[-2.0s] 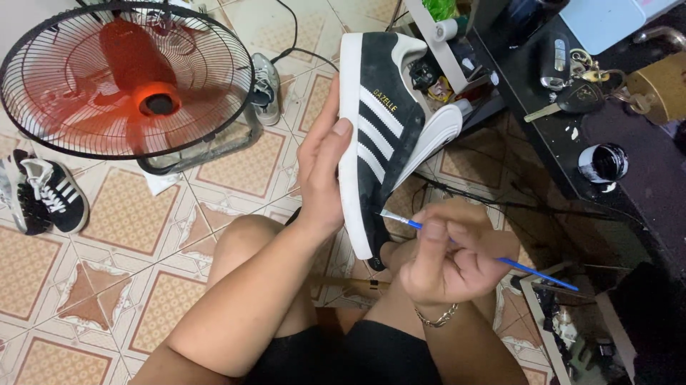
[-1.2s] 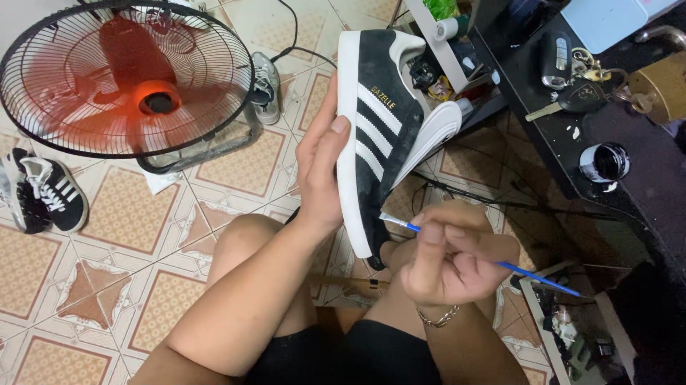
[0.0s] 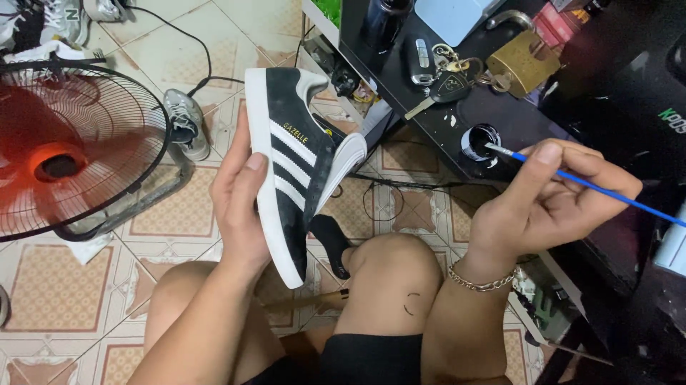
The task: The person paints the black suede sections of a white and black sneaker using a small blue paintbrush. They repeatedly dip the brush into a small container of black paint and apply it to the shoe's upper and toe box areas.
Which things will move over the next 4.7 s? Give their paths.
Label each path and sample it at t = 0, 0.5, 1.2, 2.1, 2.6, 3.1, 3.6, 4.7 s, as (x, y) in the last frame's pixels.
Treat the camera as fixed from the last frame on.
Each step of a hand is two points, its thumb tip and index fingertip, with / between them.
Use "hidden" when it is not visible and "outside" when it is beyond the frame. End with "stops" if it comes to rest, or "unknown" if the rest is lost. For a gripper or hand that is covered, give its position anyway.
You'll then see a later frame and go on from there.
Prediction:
small blue paintbrush: (584, 184) (512, 233) (390, 231) (393, 235) (397, 235) (425, 241) (598, 181) (428, 228)
left hand: (258, 159)/(251, 106) (251, 161)/(222, 108) (262, 163)/(239, 113) (268, 162)/(249, 114) (270, 164)/(251, 113) (273, 164)/(256, 115) (266, 161)/(252, 111) (267, 159)/(252, 109)
right hand: (551, 146)/(567, 161) (511, 211)/(516, 219) (358, 218)/(382, 216) (351, 226)/(376, 222) (356, 225)/(380, 222) (388, 217)/(415, 219) (568, 150)/(581, 170) (406, 208)/(423, 213)

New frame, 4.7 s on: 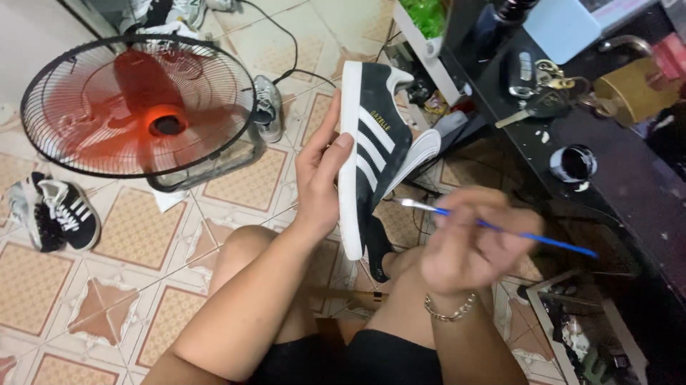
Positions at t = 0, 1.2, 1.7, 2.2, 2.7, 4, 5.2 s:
small blue paintbrush: (493, 227) (453, 209) (455, 215) (456, 216) (457, 219) (680, 204) (458, 248)
left hand: (345, 139)/(339, 94) (347, 144)/(341, 91) (349, 145)/(342, 92) (351, 146)/(343, 93) (352, 146)/(343, 93) (355, 150)/(355, 101) (331, 147)/(331, 96)
right hand: (473, 203)/(491, 211) (417, 198)/(440, 199) (418, 200)/(442, 200) (417, 201)/(442, 205) (419, 202)/(442, 202) (633, 164)/(647, 184) (427, 223)/(446, 231)

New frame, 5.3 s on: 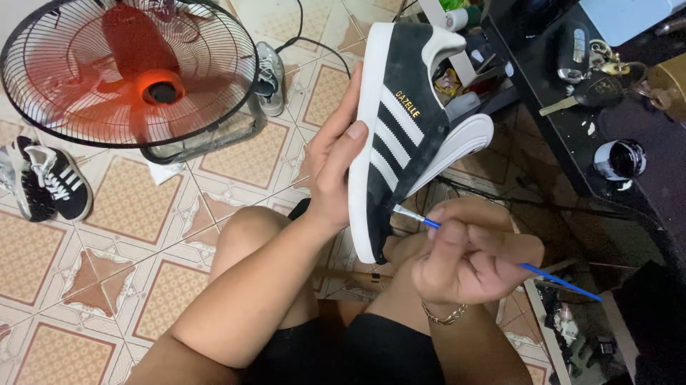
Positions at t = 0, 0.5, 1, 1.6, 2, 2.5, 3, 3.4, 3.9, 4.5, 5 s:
small blue paintbrush: (494, 252) (484, 251) (490, 255) (484, 248) (480, 242) outside outside (663, 288) (483, 259) stops
left hand: (358, 130)/(360, 72) (355, 130)/(360, 69) (356, 129)/(362, 67) (354, 126)/(360, 67) (355, 126)/(363, 65) (366, 121)/(380, 64) (367, 123)/(376, 64) (363, 131)/(365, 70) (344, 136)/(348, 72) stops
right hand: (460, 222)/(479, 233) (444, 221)/(475, 229) (442, 220)/(472, 229) (436, 220)/(470, 226) (443, 212)/(473, 222) outside outside (672, 265)/(679, 266) (460, 231)/(482, 238) (442, 229)/(468, 236) (444, 229)/(471, 238)

